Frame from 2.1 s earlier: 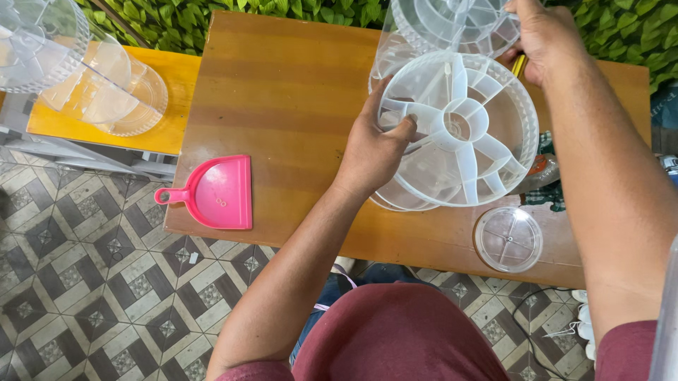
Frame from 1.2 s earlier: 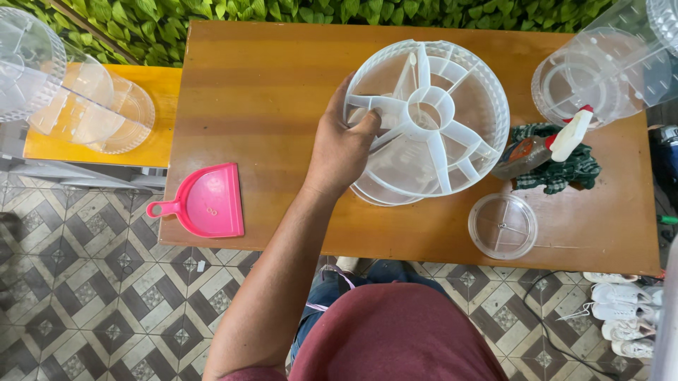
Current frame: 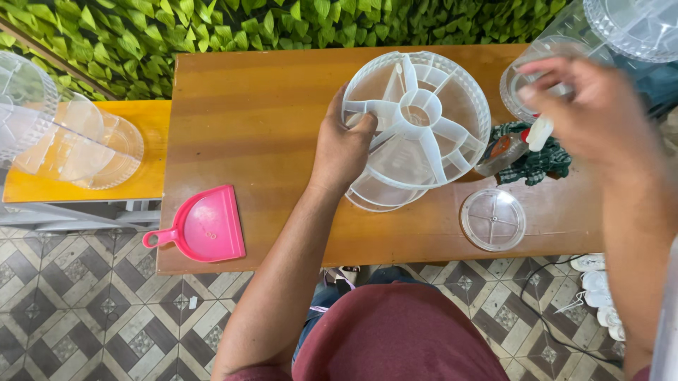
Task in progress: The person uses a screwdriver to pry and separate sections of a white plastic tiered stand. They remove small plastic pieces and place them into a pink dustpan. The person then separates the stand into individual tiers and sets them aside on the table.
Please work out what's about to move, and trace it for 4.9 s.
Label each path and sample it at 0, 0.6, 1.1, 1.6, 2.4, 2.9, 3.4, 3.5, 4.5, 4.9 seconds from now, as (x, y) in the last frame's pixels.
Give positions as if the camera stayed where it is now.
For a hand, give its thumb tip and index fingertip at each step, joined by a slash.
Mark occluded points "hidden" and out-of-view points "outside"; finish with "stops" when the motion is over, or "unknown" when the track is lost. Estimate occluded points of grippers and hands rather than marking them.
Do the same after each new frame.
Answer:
white plastic tiered stand: (413, 127) (412, 131) (416, 131) (404, 129) (427, 130) (426, 126) (417, 112) (412, 111) (407, 101) (407, 102)
yellow and black screwdriver: (572, 93) (481, 156) (528, 136) (483, 81) (543, 103) (514, 127) (518, 72) (519, 59) (395, 102) (424, 80)
left hand: (371, 115)/(348, 85) (379, 113)/(355, 87) (370, 128)/(356, 103) (377, 164)/(374, 146) (369, 116)/(370, 130) (372, 134)/(374, 138) (375, 136)/(380, 145) (375, 137)/(379, 143) (354, 108)/(361, 119) (353, 109)/(362, 124)
right hand: (526, 101)/(526, 78) (444, 155)/(448, 145) (488, 132)/(502, 116) (462, 83)/(455, 73) (506, 94)/(511, 88) (495, 124)/(485, 132) (484, 61)/(481, 72) (515, 55)/(509, 57) (400, 109)/(390, 105) (388, 114)/(384, 109)

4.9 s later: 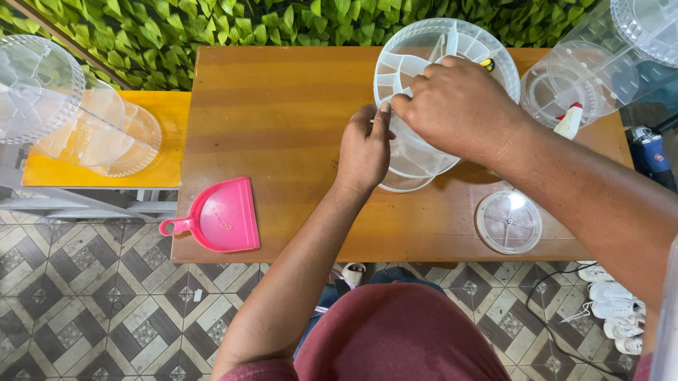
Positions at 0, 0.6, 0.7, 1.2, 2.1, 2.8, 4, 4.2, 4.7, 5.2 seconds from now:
yellow and black screwdriver: (461, 78) (431, 45) (427, 43) (445, 53) (435, 52) (428, 45) (412, 105) (409, 106) (524, 33) (501, 46)
left hand: (385, 104)/(390, 120) (380, 109)/(384, 115) (380, 109)/(385, 115) (383, 108)/(384, 116) (397, 141)/(365, 90) (398, 139)/(366, 95) (400, 140)/(365, 90) (407, 139)/(361, 90) (401, 138)/(358, 101) (387, 129)/(357, 100)
right hand: (421, 110)/(417, 106) (401, 106)/(405, 106) (402, 104)/(404, 105) (412, 104)/(410, 98) (399, 108)/(398, 102) (398, 110)/(396, 101) (435, 112)/(418, 102) (433, 114)/(412, 104) (501, 64)/(516, 62) (503, 65)/(515, 62)

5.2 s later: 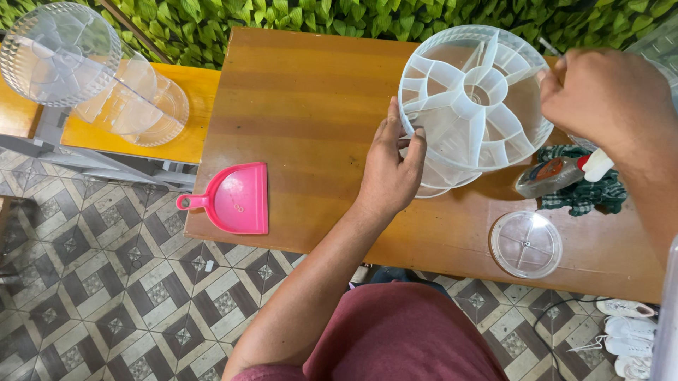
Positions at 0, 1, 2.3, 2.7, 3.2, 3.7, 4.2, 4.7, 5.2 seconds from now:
white plastic tiered stand: (468, 108) (470, 106) (471, 105) (472, 104) (474, 106) (470, 106) (469, 106) (474, 109) (490, 121)
yellow and black screwdriver: (559, 55) (448, 153) (439, 115) (436, 116) (496, 90) (476, 67) (482, 51) (484, 118) (496, 169)
left hand: (421, 133)/(393, 98) (406, 128)/(405, 123) (409, 128)/(407, 123) (409, 129)/(407, 125) (409, 130)/(408, 125) (408, 129)/(405, 123) (409, 129)/(407, 123) (414, 141)/(411, 137) (430, 172)/(423, 159)
right hand: (559, 76)/(572, 74) (436, 160)/(439, 152) (474, 124)/(440, 110) (470, 124)/(438, 111) (458, 125)/(452, 118) (445, 121)/(448, 116) (445, 118)/(447, 116) (511, 130)/(503, 116) (528, 198)/(503, 157)

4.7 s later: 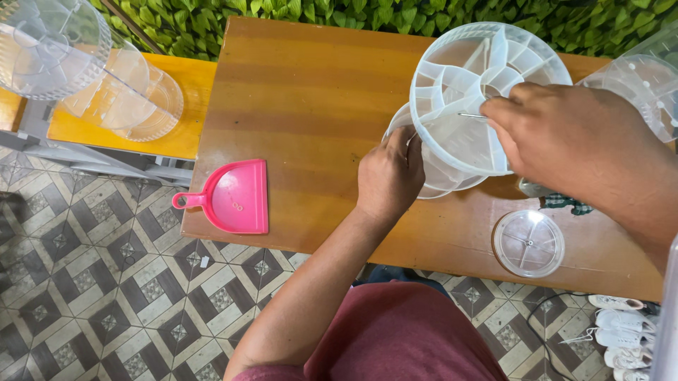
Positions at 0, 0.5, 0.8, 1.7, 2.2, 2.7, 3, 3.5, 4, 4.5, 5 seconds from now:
white plastic tiered stand: (481, 108) (498, 121) (506, 122) (500, 125) (496, 128) (497, 129) (494, 128) (499, 127) (492, 124) stops
yellow and black screwdriver: (492, 117) (502, 170) (485, 170) (476, 164) (475, 163) (476, 161) (480, 161) (470, 157) (458, 156) stops
left hand: (418, 141)/(415, 136) (436, 173)/(429, 159) (433, 179)/(444, 150) (421, 179)/(427, 166) (418, 177)/(425, 162) (435, 164)/(434, 151) (430, 163)/(428, 150) (426, 170)/(422, 122) (423, 143)/(413, 105) (415, 154)/(408, 108) (412, 163)/(407, 109)
right hand: (520, 131)/(511, 116) (535, 199)/(510, 157) (513, 203)/(488, 162) (499, 189)/(475, 159) (489, 189)/(473, 157) (489, 185)/(473, 156) (496, 187)/(477, 157) (492, 181)/(470, 157) (477, 187)/(462, 155) (473, 178)/(438, 134) (472, 183)/(458, 154)

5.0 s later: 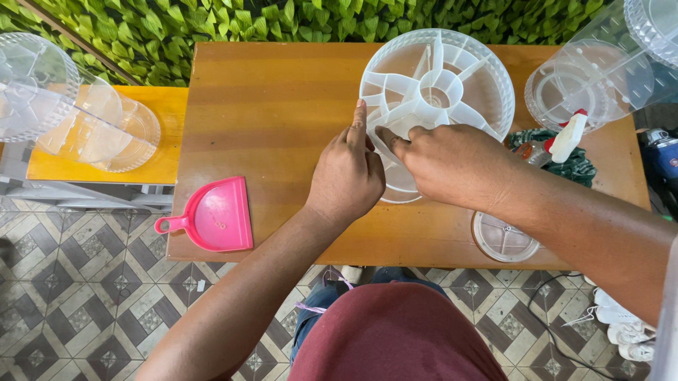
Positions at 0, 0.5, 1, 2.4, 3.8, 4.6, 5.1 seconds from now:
yellow and black screwdriver: (405, 141) (406, 141) (401, 133) (414, 149) (424, 155) (421, 149) (420, 150)
left hand: (365, 155)/(353, 104) (369, 160)/(354, 104) (371, 165)/(357, 113) (379, 132)/(383, 131) stops
right hand: (422, 168)/(407, 142) (416, 166)/(394, 129) (439, 163)/(408, 122) (451, 171)/(413, 140) (439, 182)/(398, 134) (440, 172)/(397, 133) (441, 170)/(392, 135)

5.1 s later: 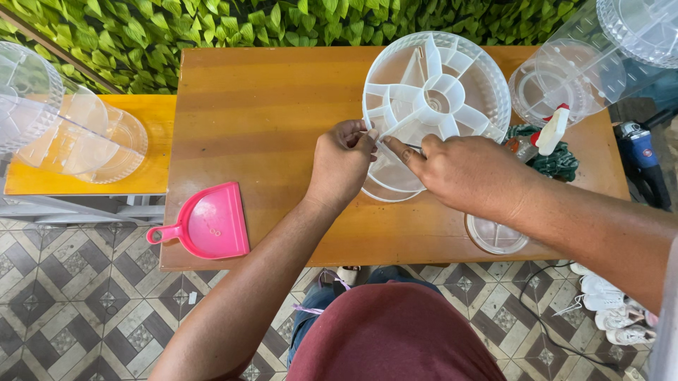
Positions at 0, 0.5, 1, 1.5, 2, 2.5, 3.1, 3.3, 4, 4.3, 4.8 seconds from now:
white plastic tiered stand: (432, 113) (429, 112) (436, 118) (436, 118) (436, 118) (435, 116) (419, 113) (423, 117) (424, 121) (422, 128) (429, 145)
yellow and black screwdriver: (415, 148) (418, 150) (422, 152) (420, 158) (417, 162) (449, 162) (490, 162) (501, 194) (480, 206) (470, 218) (473, 225)
left hand: (374, 132)/(375, 131) (373, 136)/(375, 136) (382, 146)/(379, 140) (381, 149)/(381, 141) (381, 150)/(380, 140) (382, 151)/(382, 145) (394, 170)/(390, 161) (399, 177)/(397, 174) (404, 179)/(407, 192) (408, 193)/(410, 201) (410, 208)/(415, 205)
right hand: (436, 167)/(386, 134) (460, 149)/(411, 105) (458, 168)/(426, 144) (453, 175)/(419, 152) (450, 182)/(417, 154) (445, 185)/(441, 180) (497, 172)/(486, 152) (500, 198)/(486, 182) (481, 210)/(469, 196) (472, 221)/(462, 206) (471, 228)/(461, 217)

